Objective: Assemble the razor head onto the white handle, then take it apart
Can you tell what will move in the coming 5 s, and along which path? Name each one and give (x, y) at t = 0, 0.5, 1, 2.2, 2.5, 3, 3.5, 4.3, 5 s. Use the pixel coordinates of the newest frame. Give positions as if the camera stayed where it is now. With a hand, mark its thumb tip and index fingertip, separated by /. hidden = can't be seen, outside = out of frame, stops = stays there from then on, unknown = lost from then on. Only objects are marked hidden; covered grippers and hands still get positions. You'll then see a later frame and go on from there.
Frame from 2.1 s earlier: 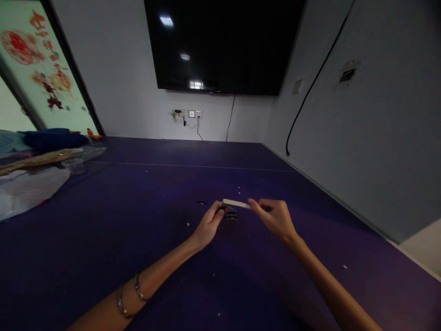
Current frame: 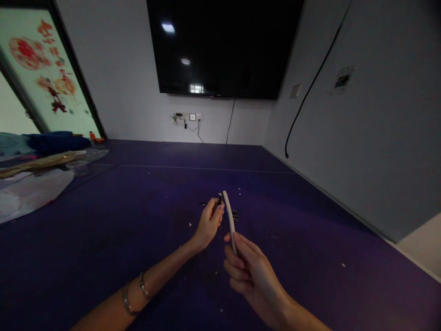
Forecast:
black and grey razor handle: (218, 203) (220, 203) (220, 203) (221, 212) (219, 209) (221, 203) (220, 207) (223, 211) (221, 211)
white toothbrush: (232, 225) (234, 218) (229, 224) (243, 211) (253, 207) (256, 202) (240, 197) (235, 201) (245, 203)
left hand: (224, 206)/(224, 209) (225, 205)/(225, 208) (226, 205)/(225, 209) (226, 211)/(229, 210) (224, 208)/(226, 209) (226, 206)/(226, 209) (227, 207)/(222, 216) (230, 210)/(223, 219) (229, 211)/(222, 220)
right hand: (233, 233)/(226, 239) (233, 231)/(226, 238) (231, 233)/(225, 240) (247, 209)/(249, 219) (252, 208)/(254, 216) (256, 201)/(259, 208) (240, 197)/(243, 204) (238, 199)/(241, 207) (243, 200)/(250, 210)

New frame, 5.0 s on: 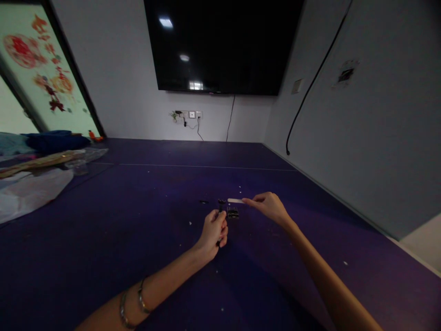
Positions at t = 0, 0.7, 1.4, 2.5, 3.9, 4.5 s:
black and grey razor handle: (221, 210) (223, 211) (206, 188) (211, 192) (218, 201) (213, 204)
white toothbrush: (245, 201) (238, 203) (254, 199) (222, 234) stops
left hand: (230, 209)/(223, 219) (231, 210)/(224, 219) (215, 189)/(212, 193) (219, 192)/(216, 197) (224, 203)/(223, 205) (221, 203)/(220, 203)
right hand: (244, 199)/(251, 209) (239, 199)/(245, 210) (250, 191)/(248, 200) (225, 218)/(231, 223) (236, 206)/(233, 206) (238, 199)/(232, 197)

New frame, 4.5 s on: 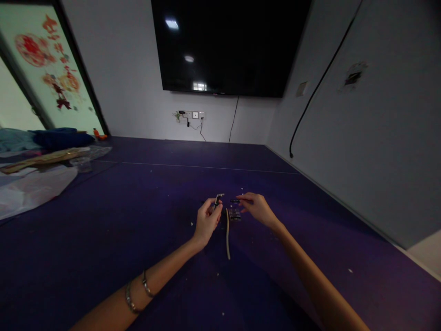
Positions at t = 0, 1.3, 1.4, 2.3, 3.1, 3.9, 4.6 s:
black and grey razor handle: (215, 205) (231, 209) (231, 209) (231, 210) (231, 208) (219, 204) (220, 223)
dark razor cartridge: (235, 201) (230, 196) (230, 196) (231, 196) (231, 194) (217, 190) (222, 210)
left hand: (223, 204)/(223, 204) (234, 214)/(234, 212) (234, 214)/(234, 212) (234, 213)/(234, 211) (235, 211)/(234, 208) (226, 203)/(220, 202) (192, 186)/(194, 188)
right hand: (241, 201)/(235, 199) (238, 198)/(233, 192) (238, 199)/(233, 192) (238, 198)/(238, 195) (239, 197)/(237, 188) (218, 218)/(221, 224) (222, 225)/(226, 233)

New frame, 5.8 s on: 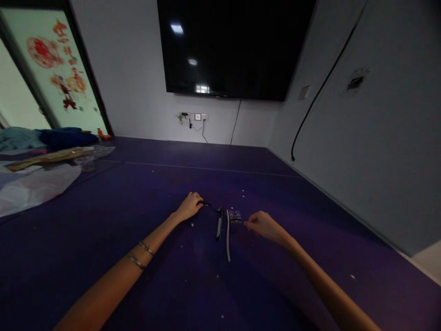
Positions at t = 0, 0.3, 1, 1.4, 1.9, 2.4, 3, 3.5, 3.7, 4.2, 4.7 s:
dark razor cartridge: (205, 203) (206, 203) (214, 202) (234, 210) (235, 211) (238, 213) (237, 214) (236, 214) (236, 214) (236, 215) hidden
left hand: (202, 204)/(204, 203) (203, 203)/(206, 204) (213, 203)/(216, 203) (231, 214)/(232, 213) (232, 214)/(235, 211) (233, 222)/(239, 209) (232, 221)/(239, 206) (233, 221)/(239, 207) (233, 222)/(239, 207) (233, 221)/(239, 207) (220, 220)/(217, 221)
right hand: (245, 223)/(249, 232) (247, 224)/(251, 233) (248, 214)/(244, 213) (240, 214)/(237, 211) (242, 214)/(238, 212) (245, 215)/(242, 214) (242, 216)/(239, 215) (242, 217)/(238, 217) (243, 216)/(239, 217) (243, 216)/(238, 215) (252, 213)/(247, 212)

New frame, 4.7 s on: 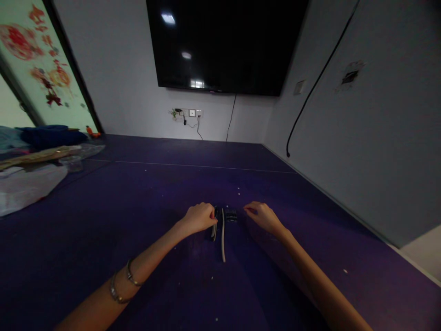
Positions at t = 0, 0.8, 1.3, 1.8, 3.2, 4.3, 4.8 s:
black and grey razor handle: (214, 228) (215, 220) (231, 217) (290, 225) stops
white toothbrush: (223, 234) (223, 234) (223, 234) (224, 235) (247, 235) (311, 232) (309, 232)
dark razor cartridge: (218, 210) (216, 207) (232, 201) (281, 207) (284, 211) stops
left hand: (215, 219)/(212, 221) (218, 225)/(212, 229) (232, 225)/(224, 226) (226, 230)/(218, 234) (242, 234)/(237, 233) (227, 219)/(229, 206) (226, 219)/(229, 205)
right hand: (247, 211)/(242, 210) (231, 212)/(230, 209) (227, 215)/(226, 216) (282, 220)/(288, 225) (240, 223)/(239, 224) (302, 222)/(303, 228) (301, 222)/(300, 226)

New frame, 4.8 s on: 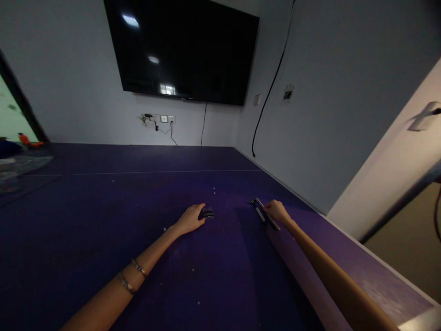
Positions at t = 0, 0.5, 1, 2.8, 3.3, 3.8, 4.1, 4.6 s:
clear razor cartridge tray: (207, 213) (209, 212) (231, 221) (272, 210) stops
left hand: (204, 218)/(206, 205) (207, 217)/(208, 204) (229, 229)/(232, 209) (192, 220)/(194, 213) (183, 217)/(185, 210) (165, 213)/(166, 208) stops
right hand: (266, 210)/(265, 213) (264, 204)/(262, 204) (236, 233)/(229, 213) (277, 213)/(270, 208) (269, 202)/(263, 196) (235, 206)/(229, 199) (227, 209)/(225, 204) (228, 209)/(226, 204)

